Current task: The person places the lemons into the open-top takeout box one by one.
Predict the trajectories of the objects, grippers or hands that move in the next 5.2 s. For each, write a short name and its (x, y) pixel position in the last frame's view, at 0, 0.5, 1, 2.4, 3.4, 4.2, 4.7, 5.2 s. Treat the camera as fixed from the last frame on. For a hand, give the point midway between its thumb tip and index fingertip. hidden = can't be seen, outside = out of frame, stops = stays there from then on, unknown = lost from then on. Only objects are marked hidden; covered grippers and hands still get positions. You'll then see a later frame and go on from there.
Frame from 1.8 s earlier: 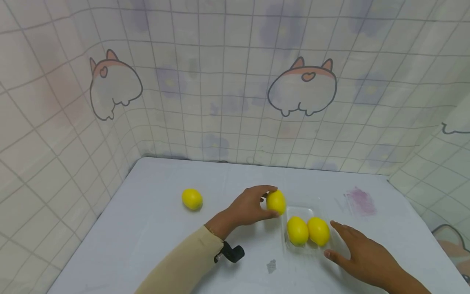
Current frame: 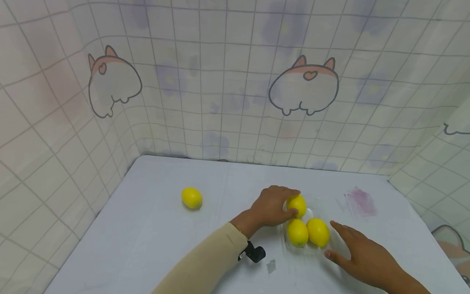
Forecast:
left hand: (295, 200) (292, 200) (297, 201) (282, 204) (249, 193) (218, 191) (202, 192) (196, 194)

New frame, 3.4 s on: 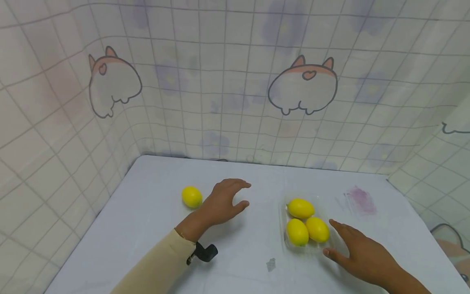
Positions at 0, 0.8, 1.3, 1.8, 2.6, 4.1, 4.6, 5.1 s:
yellow lemon: (192, 197) (192, 197) (192, 197) (193, 197) (200, 199) (253, 198) (271, 202) (279, 202)
left hand: (249, 192) (218, 190) (202, 191) (196, 194) (202, 195) (254, 196) (272, 199) (279, 198)

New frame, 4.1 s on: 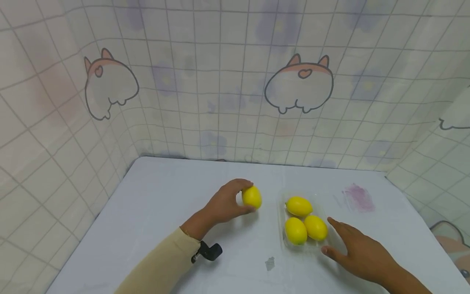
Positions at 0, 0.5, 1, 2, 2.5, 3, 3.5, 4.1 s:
yellow lemon: (251, 198) (269, 201) (277, 201) (292, 205) stops
left hand: (252, 195) (270, 198) (277, 197) (289, 201) (292, 200) (292, 201) (290, 203) (286, 202)

